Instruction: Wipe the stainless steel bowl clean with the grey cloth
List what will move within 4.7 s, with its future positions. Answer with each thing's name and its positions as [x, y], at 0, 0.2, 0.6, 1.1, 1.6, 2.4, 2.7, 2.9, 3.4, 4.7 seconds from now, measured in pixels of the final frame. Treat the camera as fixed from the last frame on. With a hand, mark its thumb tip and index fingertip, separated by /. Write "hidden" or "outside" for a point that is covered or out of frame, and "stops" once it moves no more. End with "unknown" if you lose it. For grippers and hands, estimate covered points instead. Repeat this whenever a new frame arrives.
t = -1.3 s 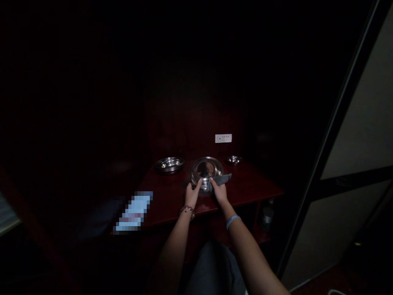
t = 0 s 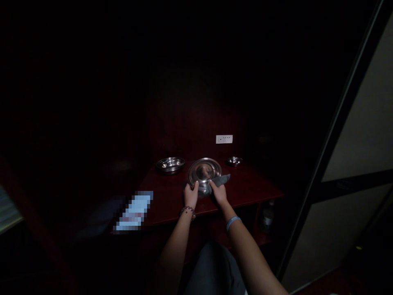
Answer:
left hand: [198, 182]/[197, 181] [199, 182]/[198, 181] [203, 184]/[200, 180] [197, 182]/[197, 180] [198, 182]/[197, 180] [207, 188]/[206, 190] [207, 187]/[205, 188] [207, 187]/[205, 188] [206, 187]/[206, 189] [206, 186]/[202, 190]

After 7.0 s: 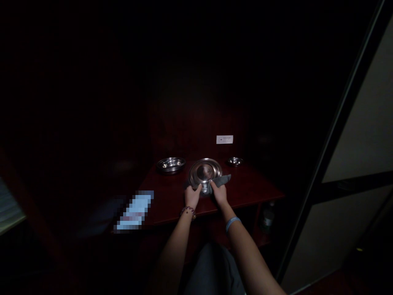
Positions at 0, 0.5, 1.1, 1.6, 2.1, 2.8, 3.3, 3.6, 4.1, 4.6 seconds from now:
grey cloth: [217, 182] [217, 182] [218, 182] [217, 182] [218, 182] [218, 182] [225, 181] [225, 182] [225, 180] [222, 181]
left hand: [202, 185]/[200, 187] [195, 181]/[197, 182] [203, 186]/[201, 189] [199, 183]/[199, 187] [198, 181]/[198, 183] [200, 184]/[198, 183] [203, 185]/[197, 173] [207, 193]/[213, 189] [204, 182]/[205, 181] [194, 177]/[202, 176]
right hand: [211, 181]/[211, 181] [211, 181]/[211, 181] [212, 181]/[212, 181] [211, 181]/[211, 181] [212, 181]/[212, 180] [211, 181]/[212, 181] [218, 180]/[216, 182] [219, 182]/[215, 183] [226, 177]/[215, 180] [218, 176]/[212, 180]

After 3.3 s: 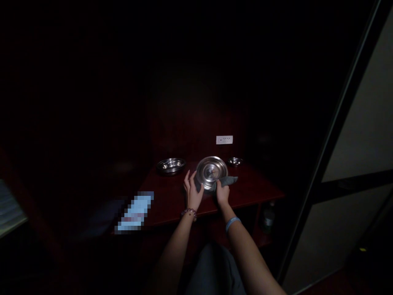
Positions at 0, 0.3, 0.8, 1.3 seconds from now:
stainless steel bowl: [211, 173] [210, 174] [200, 172] [202, 173]
left hand: [203, 185]/[198, 173] [207, 193]/[213, 189] [204, 183]/[205, 181] [194, 177]/[202, 177]
right hand: [218, 180]/[216, 182] [219, 182]/[215, 184] [226, 177]/[215, 180] [218, 177]/[212, 181]

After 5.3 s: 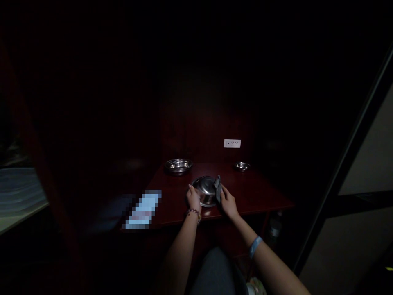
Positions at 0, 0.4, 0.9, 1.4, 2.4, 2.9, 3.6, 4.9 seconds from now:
stainless steel bowl: [204, 191] [204, 190] [207, 189] [209, 189] [209, 189] [212, 184] [203, 184] [208, 178]
grey cloth: [219, 189] [213, 188] [210, 179] [220, 177] [225, 185] [227, 185] [219, 188] hidden
right hand: [221, 190]/[219, 184] [212, 195]/[207, 185] [213, 183]/[208, 177] [224, 180]/[221, 175] [227, 179]/[218, 180] [230, 179]/[220, 179] [220, 181]/[213, 183] unknown

